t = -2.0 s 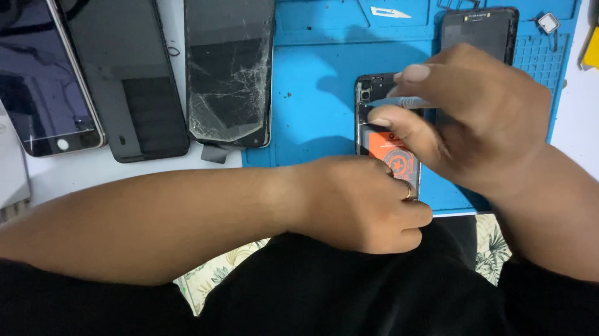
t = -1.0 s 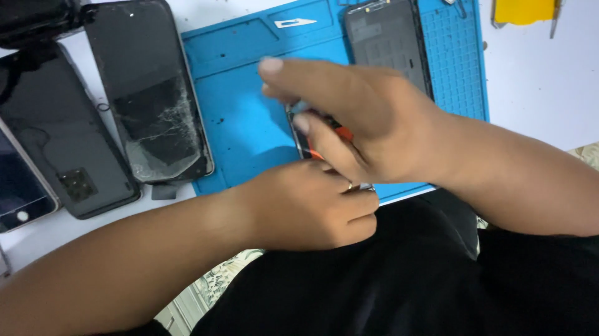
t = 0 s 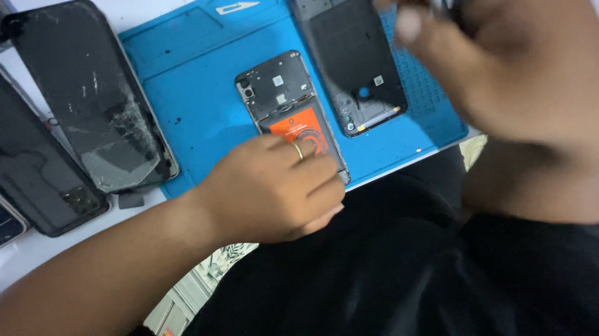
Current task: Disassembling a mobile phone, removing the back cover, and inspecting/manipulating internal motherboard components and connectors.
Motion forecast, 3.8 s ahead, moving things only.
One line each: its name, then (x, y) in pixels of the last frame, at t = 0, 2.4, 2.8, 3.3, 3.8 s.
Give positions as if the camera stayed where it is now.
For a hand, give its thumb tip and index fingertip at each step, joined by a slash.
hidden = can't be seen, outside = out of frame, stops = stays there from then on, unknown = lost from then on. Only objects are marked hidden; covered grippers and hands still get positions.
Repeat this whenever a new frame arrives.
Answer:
opened smartphone with orange battery: (293, 124) (288, 129) (283, 132) (312, 112) (456, 20)
dark blue ASUS back cover: (351, 54) (179, 24) (180, 38) (183, 40) hidden
left hand: (335, 187)/(318, 194) (152, 33)/(174, 30) (142, 42)/(166, 29) (148, 48)/(164, 27) (148, 55)/(164, 30)

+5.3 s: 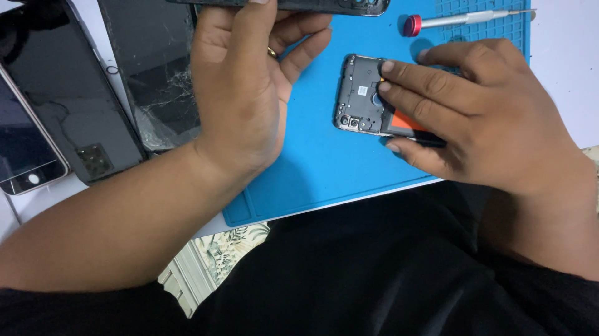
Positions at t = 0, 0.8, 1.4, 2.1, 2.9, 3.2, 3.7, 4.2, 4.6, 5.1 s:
dark blue ASUS back cover: (285, 4) (289, 4) (292, 2) outside outside outside outside outside outside outside
left hand: (267, 2)/outside (267, 4)/outside (271, 6)/outside (281, 10)/outside (303, 11)/(327, 7) (298, 1)/outside (308, 18)/outside (297, 20)/outside (305, 26)/outside (293, 23)/outside
right hand: (387, 147)/(385, 92) (388, 163)/(385, 99) (387, 160)/(384, 99) (383, 163)/(380, 98) outside outside outside outside outside outside

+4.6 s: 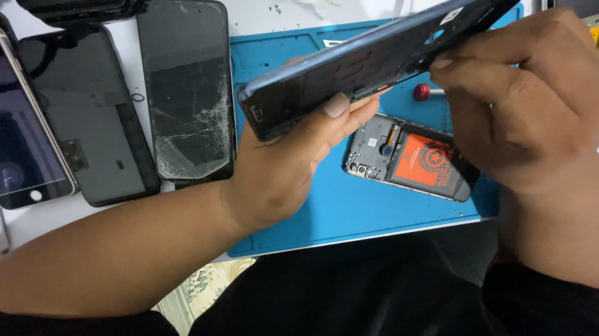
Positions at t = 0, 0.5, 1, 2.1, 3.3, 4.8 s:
dark blue ASUS back cover: (374, 58) (361, 57) (342, 49) (342, 51) (371, 61) (373, 62)
left hand: (343, 105)/(358, 63) (334, 104)/(360, 55) (332, 95)/(342, 62) (334, 94)/(357, 61) (349, 98)/(369, 60) (348, 113)/(365, 68)
right hand: (451, 55)/(443, 70) (440, 60)/(416, 75) (432, 62)/(412, 75) (407, 76)/(417, 74) (388, 97)/(388, 91) (413, 92)/(420, 84)

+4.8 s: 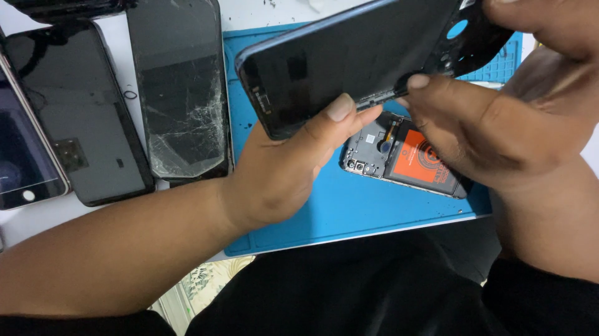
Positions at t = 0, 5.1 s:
opened smartphone with orange battery: (409, 156) (360, 171)
dark blue ASUS back cover: (370, 58) (470, 141)
left hand: (344, 111)/(362, 63) (324, 88)/(349, 93)
right hand: (412, 88)/(418, 80) (492, 138)/(503, 39)

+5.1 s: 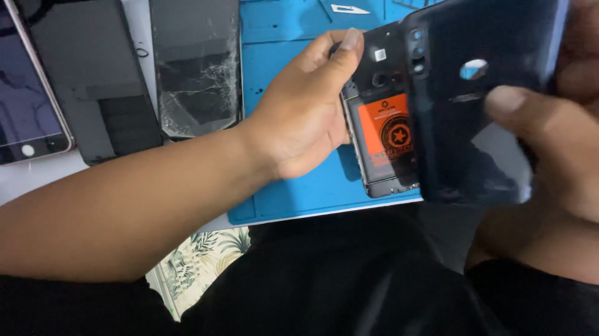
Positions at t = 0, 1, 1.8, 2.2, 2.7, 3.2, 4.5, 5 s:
opened smartphone with orange battery: (388, 112) (396, 97) (390, 97) (385, 95) (382, 96) (383, 97) (465, 61) (475, 53)
dark blue ASUS back cover: (482, 101) (398, 95) (391, 95) (386, 94) (383, 95) (384, 96) (466, 60) (477, 51)
left hand: (354, 35)/(373, 48) (369, 49)/(392, 33) (372, 54)/(385, 21) (377, 74)/(371, 37) (374, 70)/(363, 32) (376, 73)/(366, 32) (417, 146)/(392, 171) (424, 161)/(400, 177)
right hand: (506, 91)/(514, 4) (404, 87)/(424, 6) (408, 106)/(440, 63) (399, 110)/(438, 63) (388, 115)/(433, 64) (388, 117)/(435, 68) (486, 74)/(520, 22) (499, 61)/(526, 14)

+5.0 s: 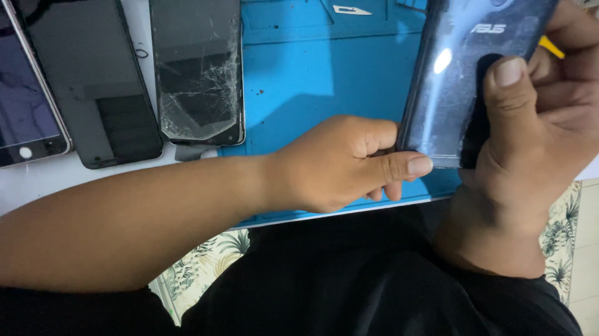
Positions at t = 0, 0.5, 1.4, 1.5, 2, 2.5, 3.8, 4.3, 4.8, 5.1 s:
opened smartphone with orange battery: (475, 54) (403, 35) (408, 49) (430, 57) (405, 140) (387, 181) (410, 87) (401, 99) (411, 110) (408, 86)
dark blue ASUS back cover: (477, 52) (403, 33) (408, 47) (431, 55) (405, 139) (387, 180) (410, 85) (398, 98) (408, 108) (405, 84)
left hand: (424, 163)/(399, 179) (380, 69)/(390, 84) (421, 131)/(425, 145) (424, 149)/(423, 151) (400, 92)/(410, 117) (399, 92)/(363, 139) (376, 58)/(407, 104) (393, 75)/(411, 83) (407, 87)/(417, 76) (412, 107)/(388, 33)
right hand: (499, 62)/(526, 15) (413, 126)/(423, 173) (468, 116)/(458, 155) (474, 120)/(448, 131) (432, 136)/(433, 173) (435, 134)/(439, 175) (437, 118)/(419, 161) (418, 192)/(379, 165) (392, 193)/(387, 176) (388, 178)/(398, 187)

